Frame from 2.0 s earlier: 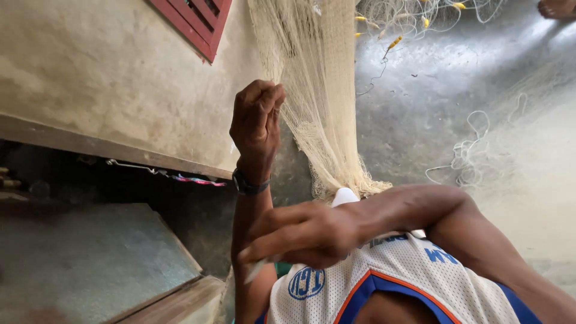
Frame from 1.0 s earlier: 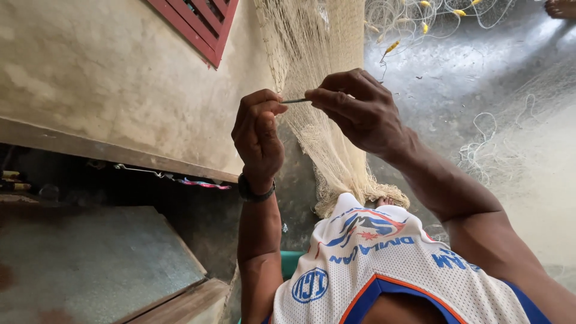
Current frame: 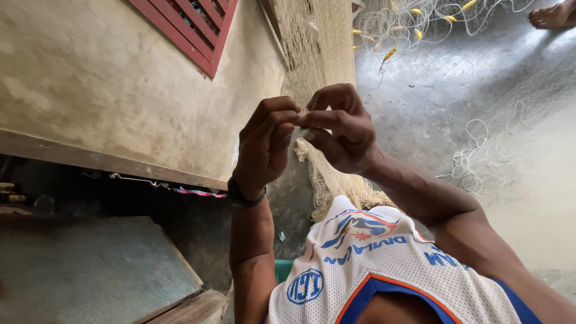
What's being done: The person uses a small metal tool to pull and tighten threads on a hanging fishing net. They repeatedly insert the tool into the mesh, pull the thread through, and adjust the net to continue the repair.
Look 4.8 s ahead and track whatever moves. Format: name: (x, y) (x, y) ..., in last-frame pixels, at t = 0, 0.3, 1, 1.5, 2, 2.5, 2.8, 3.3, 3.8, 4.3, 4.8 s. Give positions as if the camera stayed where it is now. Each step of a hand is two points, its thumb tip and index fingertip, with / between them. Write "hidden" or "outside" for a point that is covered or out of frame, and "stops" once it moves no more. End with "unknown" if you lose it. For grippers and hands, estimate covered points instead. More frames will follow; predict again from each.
slim grey netting needle: (303, 115) (312, 107) (302, 135) (354, 140) (404, 145) (344, 102) (307, 103) (295, 147) (316, 150) (336, 165) (349, 157)
cream mesh fishing net: (322, 86) (329, 87) (321, 83) (332, 93) (327, 97) (302, 100) (282, 111) (284, 102) (275, 109) (271, 115) (270, 113)
left hand: (286, 128)/(301, 120) (292, 118)/(302, 119) (273, 109)/(297, 115) (285, 107)/(292, 108) (289, 103)/(281, 94) (254, 97)/(250, 91) (233, 114)/(229, 109) (235, 115)/(232, 111) (231, 121)/(236, 117) (247, 136)/(242, 132) (255, 134)/(254, 129)
right hand: (309, 132)/(299, 121) (324, 137)/(318, 130) (301, 133)/(298, 118) (386, 184)/(402, 185) (411, 159)/(414, 149) (333, 92)/(324, 80) (293, 108)/(286, 95) (279, 147)/(270, 143) (292, 149)/(288, 150) (325, 151)/(320, 157) (331, 161)/(324, 163)

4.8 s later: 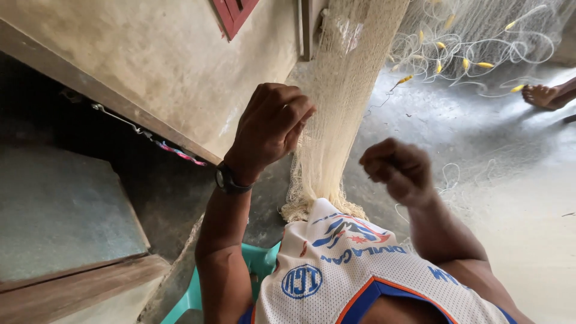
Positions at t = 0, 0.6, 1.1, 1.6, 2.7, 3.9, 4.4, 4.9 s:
slim grey netting needle: (392, 167) (393, 189) (352, 217) (282, 208) (428, 126) (323, 102) (318, 100) (333, 98)
cream mesh fishing net: (337, 95) (357, 100) (375, 98) (366, 101) (350, 102) (359, 78) (361, 78) (386, 71)
left hand: (313, 112)/(313, 106) (330, 119)/(329, 115) (322, 118)/(323, 115) (302, 122)/(304, 121) (255, 83)/(265, 104) (280, 104)/(291, 111) (296, 99)/(301, 106) (337, 105)/(333, 104)
right hand: (370, 164)/(363, 165) (380, 186)/(370, 184) (335, 213)/(321, 189) (289, 210)/(269, 184) (428, 138)/(424, 125) (336, 106)/(330, 100) (321, 104)/(320, 94) (346, 108)/(344, 85)

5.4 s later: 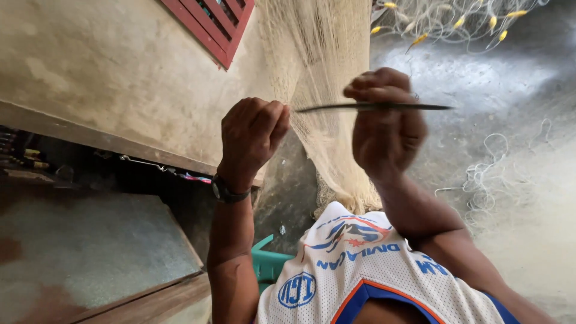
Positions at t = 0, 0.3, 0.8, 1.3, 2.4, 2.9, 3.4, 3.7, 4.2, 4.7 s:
slim grey netting needle: (373, 107) (348, 136) (297, 115) (294, 117) (297, 123) (314, 106) (347, 95) (453, 137) (329, 145) (310, 186)
cream mesh fishing net: (324, 90) (325, 90) (325, 80) (324, 78) (324, 79) (341, 72) (339, 83) (339, 88) (321, 90) (320, 98)
left hand: (290, 111)/(282, 111) (274, 117)/(277, 122) (258, 117)/(269, 127) (265, 121)/(275, 129) (284, 129)/(292, 131) (313, 116)/(312, 114) (327, 101)/(318, 104) (312, 110)/(306, 109) (283, 132)/(279, 126) (259, 129)/(252, 136)
right hand: (383, 109)/(363, 93) (343, 137)/(334, 123) (303, 114)/(295, 108) (299, 118)/(292, 111) (300, 121)/(300, 108) (321, 110)/(322, 100) (353, 99)/(352, 90) (477, 131)/(470, 124) (324, 146)/(312, 136) (305, 187)/(294, 179)

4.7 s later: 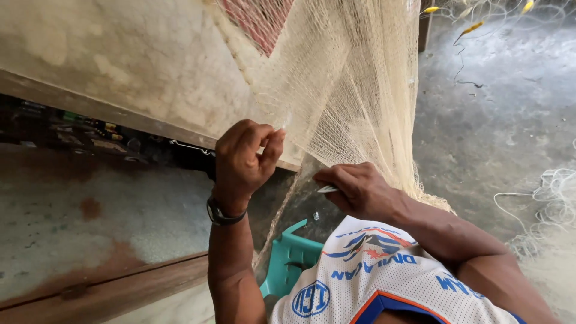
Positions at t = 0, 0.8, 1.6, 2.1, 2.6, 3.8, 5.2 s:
slim grey netting needle: (331, 189) (307, 211) (301, 207) (284, 216) (301, 217) (451, 180) (389, 129)
cream mesh fishing net: (347, 99) (349, 109) (328, 114) (300, 123) (331, 123) (349, 108) (336, 123)
left hand: (280, 130)/(273, 137) (280, 133)/(276, 127) (265, 127)/(260, 124) (258, 133)/(253, 131) (318, 150)/(311, 140) (366, 136)/(371, 141) (284, 119)/(283, 116)
right hand: (325, 190)/(315, 181) (299, 211)/(288, 197) (298, 202)/(288, 189) (278, 213)/(266, 203) (299, 213)/(288, 194) (408, 164)/(406, 145) (365, 113)/(360, 121)

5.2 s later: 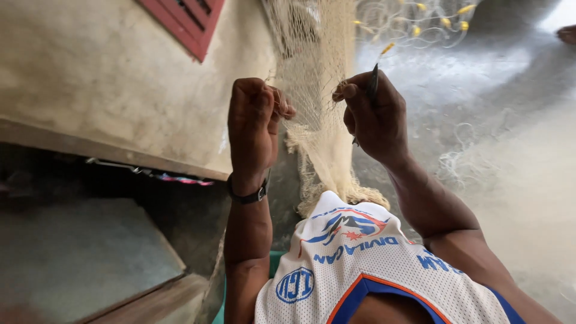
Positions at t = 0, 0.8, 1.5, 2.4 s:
slim grey netting needle: (368, 97) (344, 106) (333, 105) (326, 100)
cream mesh fishing net: (318, 95) (317, 93) (310, 93) (299, 104)
left hand: (266, 92)/(263, 90) (257, 103)/(260, 98) (245, 106)/(241, 108) (249, 108)/(245, 111)
right hand: (345, 83)/(339, 93) (319, 93)/(313, 107) (307, 96)/(306, 108) (301, 91)/(301, 99)

